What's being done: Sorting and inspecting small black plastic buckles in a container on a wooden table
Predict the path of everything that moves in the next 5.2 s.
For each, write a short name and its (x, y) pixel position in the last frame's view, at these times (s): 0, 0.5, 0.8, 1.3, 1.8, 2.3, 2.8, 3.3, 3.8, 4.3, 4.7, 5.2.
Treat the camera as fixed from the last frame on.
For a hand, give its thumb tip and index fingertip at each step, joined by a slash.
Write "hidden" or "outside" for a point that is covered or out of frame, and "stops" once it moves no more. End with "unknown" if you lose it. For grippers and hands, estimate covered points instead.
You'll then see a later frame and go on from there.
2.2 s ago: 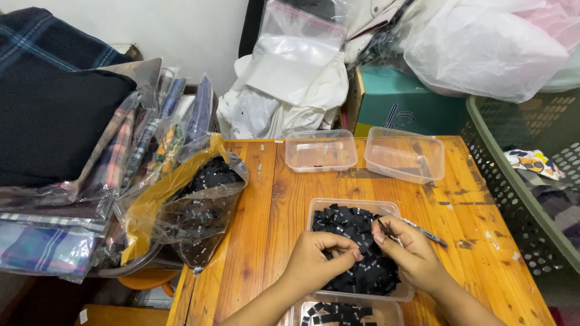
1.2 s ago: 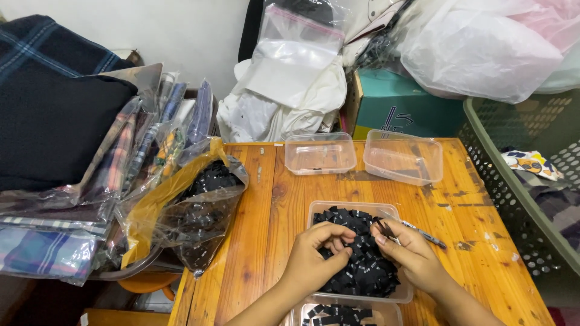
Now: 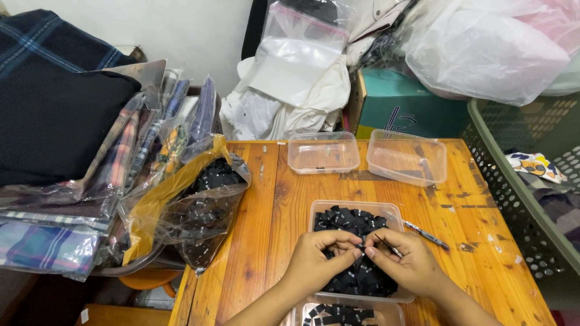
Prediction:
small black thread snips: (391, 248) (385, 249) hidden hidden hidden hidden hidden hidden hidden (385, 248) (392, 247) (401, 238)
left hand: (360, 252)/(362, 242) (358, 252)/(357, 253) (357, 252)/(356, 254) (355, 255)/(356, 257) (356, 254)/(355, 258) (358, 253)/(356, 257) (357, 254)/(357, 257) (357, 255)/(357, 257) (358, 255)/(356, 257) (359, 252)/(359, 255) (361, 252)/(363, 252) (363, 259)/(364, 257)
right hand: (368, 250)/(368, 255) (391, 236)/(368, 255) (373, 242)/(373, 269) (371, 242)/(380, 270) (374, 241)/(383, 267) (372, 243)/(382, 269) (371, 245)/(384, 268) (370, 246)/(385, 268) (371, 245)/(385, 268) (386, 244)/(372, 256) (367, 253)/(369, 256) (384, 238)/(380, 240)

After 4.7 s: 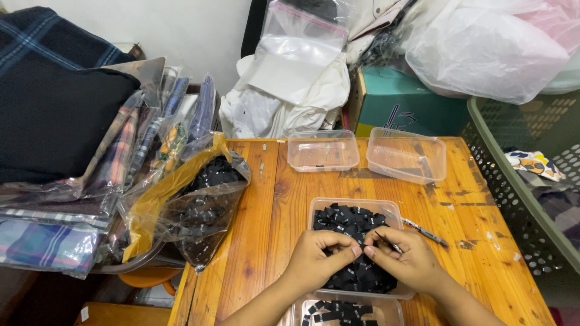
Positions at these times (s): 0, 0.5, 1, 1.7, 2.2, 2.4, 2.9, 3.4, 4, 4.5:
small black thread snips: (391, 245) (399, 235) (390, 252) (379, 258) (391, 246) (395, 230) (391, 244) (391, 239) (389, 245) hidden
small black tag with white mark: hidden hidden hidden (360, 255) (362, 248) (356, 244) (361, 244) (359, 242) (362, 248) (358, 240)
left hand: (360, 250)/(362, 249) (362, 256)/(363, 254) (342, 234)/(344, 235) (343, 233)/(345, 233) (360, 253)/(359, 247) (355, 243)/(355, 246) (357, 243)/(358, 249) (356, 243)/(355, 252) (362, 252)/(359, 250) (352, 239)/(355, 243)
right hand: (366, 250)/(368, 253) (383, 235)/(379, 237) (363, 256)/(360, 260) (362, 264)/(364, 260) (365, 247)/(364, 253) (379, 231)/(375, 244) (368, 246)/(367, 250) (371, 239)/(371, 250) (366, 246)/(367, 255) (378, 236)/(367, 253)

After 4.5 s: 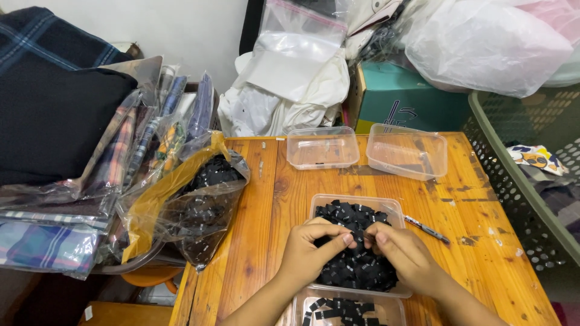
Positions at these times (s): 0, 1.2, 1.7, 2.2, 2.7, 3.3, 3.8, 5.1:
right hand: (378, 234)/(367, 250) (374, 236)/(379, 260) stops

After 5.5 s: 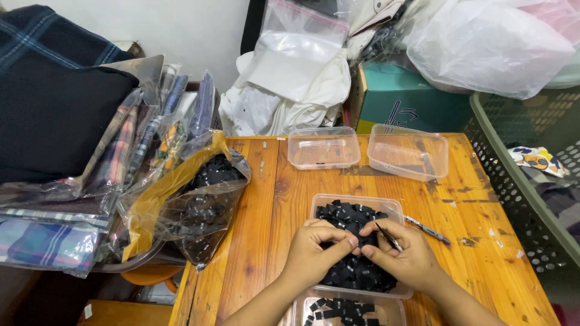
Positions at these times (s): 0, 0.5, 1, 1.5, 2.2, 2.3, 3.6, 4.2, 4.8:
left hand: (358, 240)/(358, 248) (362, 247)/(361, 251) (362, 249)/(361, 254) (361, 248)/(360, 255) (366, 252)/(361, 241) (367, 251)/(362, 240) (357, 241)/(358, 246) stops
right hand: (364, 249)/(363, 236) (371, 237)/(367, 243) (365, 245)/(363, 242) (376, 231)/(371, 239) (369, 237)/(366, 241) (369, 239)/(366, 244) (371, 237)/(375, 263) stops

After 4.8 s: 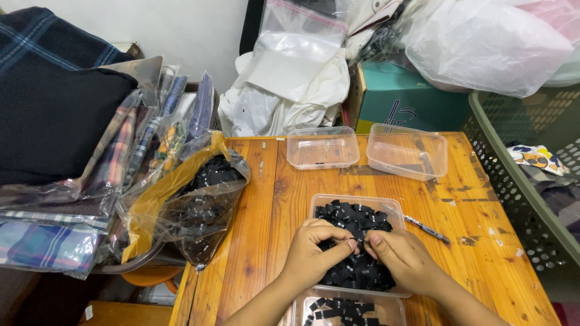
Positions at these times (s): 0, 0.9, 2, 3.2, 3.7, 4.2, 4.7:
left hand: (356, 242)/(357, 249) (357, 253)/(352, 254) (357, 258)/(351, 257) (356, 258)/(351, 257) (356, 249)/(357, 249) (356, 246)/(355, 250) (356, 243)/(355, 249)
right hand: (372, 235)/(378, 263) (368, 242)/(381, 266) (365, 247)/(381, 266) (364, 247)/(383, 265) (370, 250)/(361, 246) (363, 249)/(365, 250) (365, 252)/(363, 254)

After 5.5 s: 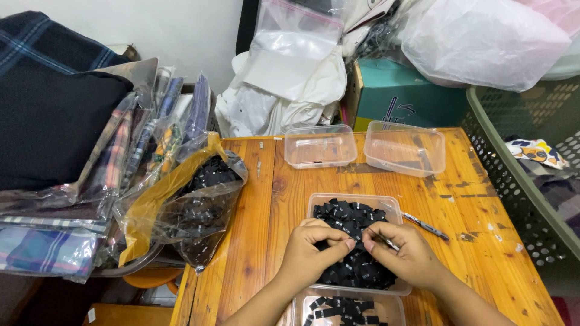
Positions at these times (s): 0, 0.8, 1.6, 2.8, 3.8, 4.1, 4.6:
small black thread snips: (387, 242) (388, 237) (384, 239) (384, 240) (384, 240) (380, 232) (374, 238)
right hand: (366, 242)/(366, 251) (365, 247)/(365, 240) (365, 236)/(365, 246) (366, 240)/(366, 249) (364, 243)/(361, 242) (379, 233)/(364, 235) (367, 240)/(360, 245)

